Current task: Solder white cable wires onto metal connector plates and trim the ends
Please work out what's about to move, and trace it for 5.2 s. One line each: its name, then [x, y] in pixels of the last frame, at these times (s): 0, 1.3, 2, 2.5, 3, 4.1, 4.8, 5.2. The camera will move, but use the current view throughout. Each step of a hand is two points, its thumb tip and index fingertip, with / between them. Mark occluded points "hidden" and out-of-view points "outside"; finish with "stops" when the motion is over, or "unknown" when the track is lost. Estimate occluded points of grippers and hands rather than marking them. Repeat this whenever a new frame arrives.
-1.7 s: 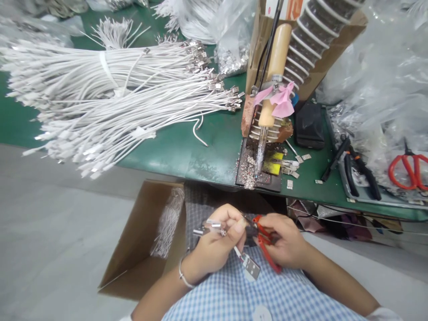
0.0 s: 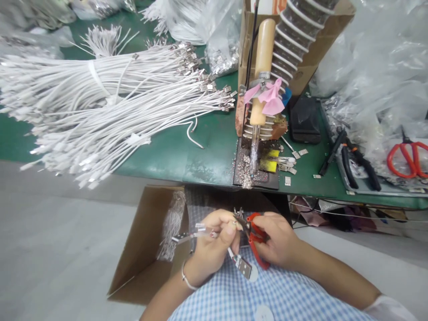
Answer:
red-handled scissors: [254, 235] [258, 234] [267, 251] [269, 255] [302, 250] [419, 153] stops
small bunch of white USB cables: [218, 236] [216, 242] [221, 246] [225, 250] [226, 256] [230, 243] [235, 239] [241, 244]
left hand: [231, 226]/[239, 232] [227, 228]/[237, 229] [234, 231]/[240, 236] [240, 234]/[245, 240] [239, 243]/[245, 249] [247, 234]/[253, 233] [249, 228]/[250, 225] [260, 236]/[255, 237]
right hand: [251, 235]/[253, 229] [251, 239]/[252, 232] [258, 269]/[258, 249] [251, 264]/[257, 251] [283, 243]/[288, 241] unknown

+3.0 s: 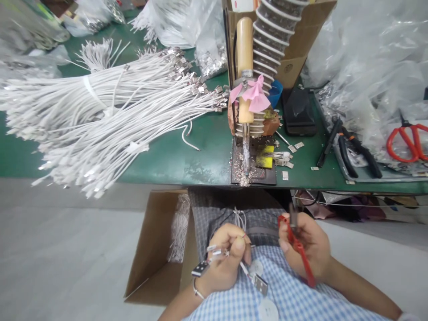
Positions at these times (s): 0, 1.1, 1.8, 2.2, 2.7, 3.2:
red-handled scissors: [298, 244] [413, 139] stops
small bunch of white USB cables: [227, 255] [230, 242] [234, 238] [240, 242] [235, 239] [233, 233]
left hand: [239, 241]/[246, 247] [246, 232]/[253, 231] [249, 227]/[250, 223] [258, 234]/[254, 234] [250, 231]/[251, 232] [248, 224]/[245, 231]

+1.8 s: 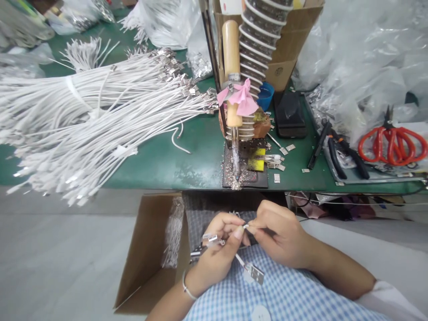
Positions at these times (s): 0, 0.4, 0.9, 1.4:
left hand: [240, 231]/[241, 227] [249, 239]/[244, 239] [242, 235]/[243, 237] [239, 229]/[236, 235]
right hand: [254, 228]/[257, 238] [253, 236]/[256, 239] [274, 210]/[279, 216] [305, 211]/[301, 212]

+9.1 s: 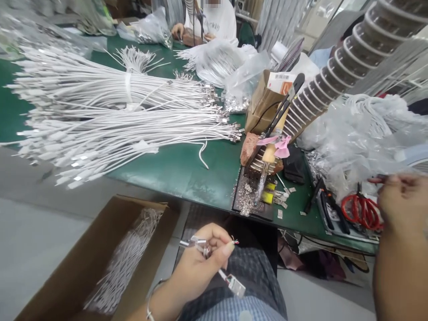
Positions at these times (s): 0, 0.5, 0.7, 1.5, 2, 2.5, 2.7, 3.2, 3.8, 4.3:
small bunch of white USB cables: [209, 252] [218, 242] [233, 247] [234, 249] [233, 217] [233, 211] stops
small metal connector plate: [374, 180] [314, 217] [271, 244] [262, 243] [258, 215] [259, 207] stops
left hand: [233, 246]/[229, 249] [241, 237]/[236, 243] [254, 244]/[249, 252] [252, 245]/[249, 252] [250, 216]/[247, 220] [249, 208]/[247, 211] stops
right hand: [386, 175]/[378, 183] [313, 215]/[311, 211] [275, 248]/[275, 247] [273, 252]/[266, 238] [268, 227]/[268, 231] [268, 222]/[268, 222] stops

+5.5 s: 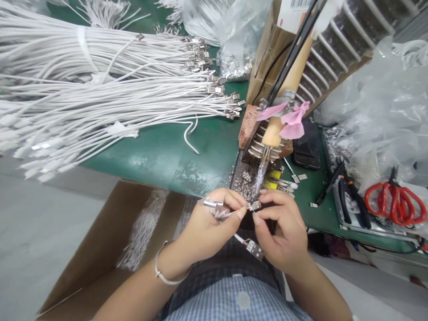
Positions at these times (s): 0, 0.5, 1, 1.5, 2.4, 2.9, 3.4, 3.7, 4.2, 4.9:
small bunch of white USB cables: [224, 215] [224, 215] [224, 215] [225, 235] [225, 222] [225, 216] [224, 218] [224, 219] [225, 226] [225, 219]
small metal connector plate: [255, 206] [255, 206] [256, 206] [253, 234] [252, 214] [254, 205] [255, 206] [254, 207] [254, 215] [255, 207]
left hand: [243, 211]/[241, 216] [244, 210]/[242, 214] [245, 212]/[241, 216] [245, 235]/[244, 240] [242, 218]/[238, 222] [241, 209]/[241, 215] [241, 211]/[242, 215] [241, 212]/[242, 215] [241, 219]/[241, 225] [243, 212]/[242, 215]
right hand: [258, 218]/[258, 218] [259, 215]/[258, 215] [258, 217]/[258, 217] [263, 233]/[255, 227] [265, 220]/[264, 222] [262, 214]/[262, 216] [263, 215]/[264, 219] [259, 214]/[259, 218] [263, 226]/[263, 227] [261, 215]/[261, 218]

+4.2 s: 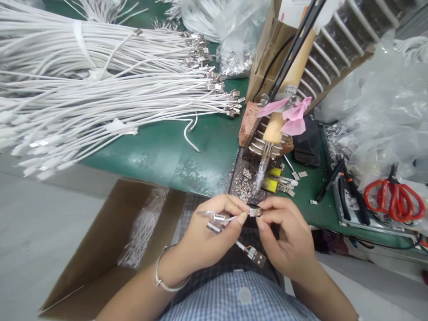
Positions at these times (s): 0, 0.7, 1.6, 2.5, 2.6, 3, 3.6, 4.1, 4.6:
small bunch of white USB cables: [225, 223] [225, 216] [226, 243] [232, 261] [231, 263] [230, 260] [230, 256] [234, 263] [234, 260]
small metal connector plate: [255, 212] [255, 204] [261, 239] hidden hidden hidden hidden hidden hidden
left hand: [242, 216]/[241, 221] [244, 209]/[243, 212] [246, 235]/[244, 242] [255, 253]/[248, 273] [255, 254]/[250, 269] [250, 255]/[254, 264] [249, 252]/[253, 260] [255, 258]/[253, 262] [252, 253]/[258, 256]
right hand: [263, 223]/[263, 224] [261, 211]/[261, 214] [279, 247]/[279, 250] [262, 259]/[263, 261] [265, 258]/[263, 260] [266, 250]/[264, 253] [260, 254]/[263, 249] [266, 248]/[267, 255] [262, 250]/[266, 245]

